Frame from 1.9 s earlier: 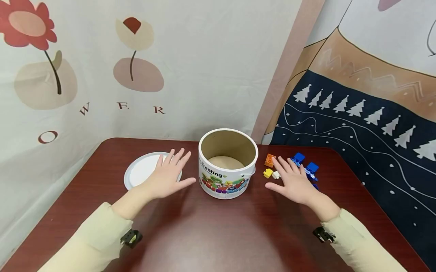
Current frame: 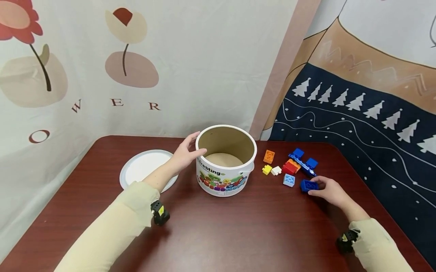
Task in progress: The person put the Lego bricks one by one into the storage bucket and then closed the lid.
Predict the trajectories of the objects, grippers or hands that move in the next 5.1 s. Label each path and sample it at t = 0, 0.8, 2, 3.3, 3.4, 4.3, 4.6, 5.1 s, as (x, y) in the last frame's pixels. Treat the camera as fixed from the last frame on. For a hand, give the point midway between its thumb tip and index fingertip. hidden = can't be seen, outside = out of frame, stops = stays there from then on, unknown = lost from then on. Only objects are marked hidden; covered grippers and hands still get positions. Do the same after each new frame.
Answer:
dark blue rectangular brick: (309, 186) (303, 163) (244, 140) (211, 159) stops
right hand: (303, 188) (296, 163) (239, 140) (283, 157) (285, 161) (282, 181) (282, 180) (283, 172)

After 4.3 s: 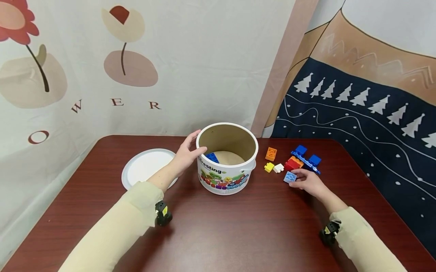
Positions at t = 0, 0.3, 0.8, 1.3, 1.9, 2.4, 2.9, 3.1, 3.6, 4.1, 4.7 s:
light blue square brick: (290, 178) (291, 177) (291, 170) (287, 157) (270, 142) (244, 136) hidden hidden hidden hidden hidden
right hand: (284, 179) (285, 178) (285, 171) (281, 157) (265, 142) (240, 136) (234, 132) (244, 131) (277, 142) (290, 156) (287, 164)

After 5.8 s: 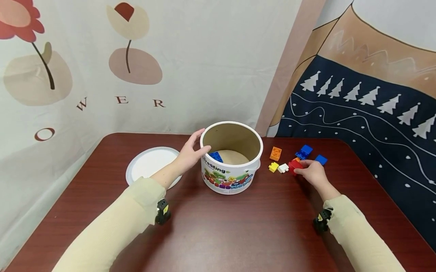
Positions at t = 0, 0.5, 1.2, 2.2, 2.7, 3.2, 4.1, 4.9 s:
red brick: (295, 166) (297, 166) (299, 156) (272, 134) (247, 137) (233, 162) hidden hidden
right hand: (293, 166) (295, 166) (297, 154) (269, 131) (244, 133) (244, 131) (305, 146) (312, 172)

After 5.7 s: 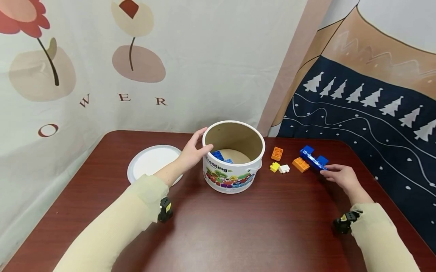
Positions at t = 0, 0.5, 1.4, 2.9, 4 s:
long blue flat brick: (312, 160) (320, 151) (288, 130) (238, 161) (238, 161)
right hand: (318, 170) (325, 161) (296, 136) (282, 141) (297, 167)

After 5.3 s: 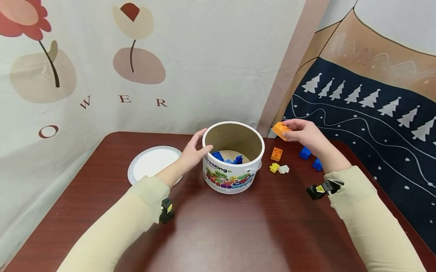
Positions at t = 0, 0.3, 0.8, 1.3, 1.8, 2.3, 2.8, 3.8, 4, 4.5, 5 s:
light orange rectangular brick: (281, 131) (264, 130) (246, 136) (233, 159) hidden hidden hidden hidden hidden hidden hidden
blue square brick: (318, 165) (318, 165) (318, 165) (318, 165) (318, 165) (318, 165) (318, 162) (315, 150) (310, 144) (286, 133) (263, 129)
right hand: (276, 128) (259, 129) (241, 134) (243, 132) (290, 126) (315, 146) (318, 164) (312, 148) (306, 142) (283, 129) (259, 128)

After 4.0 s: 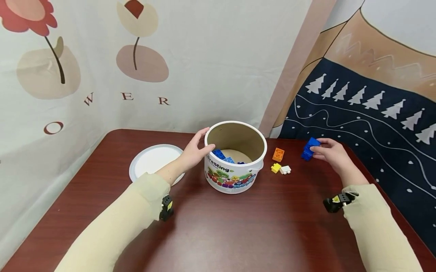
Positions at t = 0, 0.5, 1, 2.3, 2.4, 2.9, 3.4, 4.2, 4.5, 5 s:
blue square brick: (313, 145) (289, 134) (266, 130) (218, 150) stops
blue square brick: (307, 155) (307, 155) (307, 155) (307, 155) (307, 155) (307, 153) (305, 154) (303, 142) (297, 134) (276, 126)
right hand: (309, 142) (286, 130) (262, 128) (287, 125) (294, 129) (304, 147) (302, 153) (300, 140) (294, 131) (272, 123)

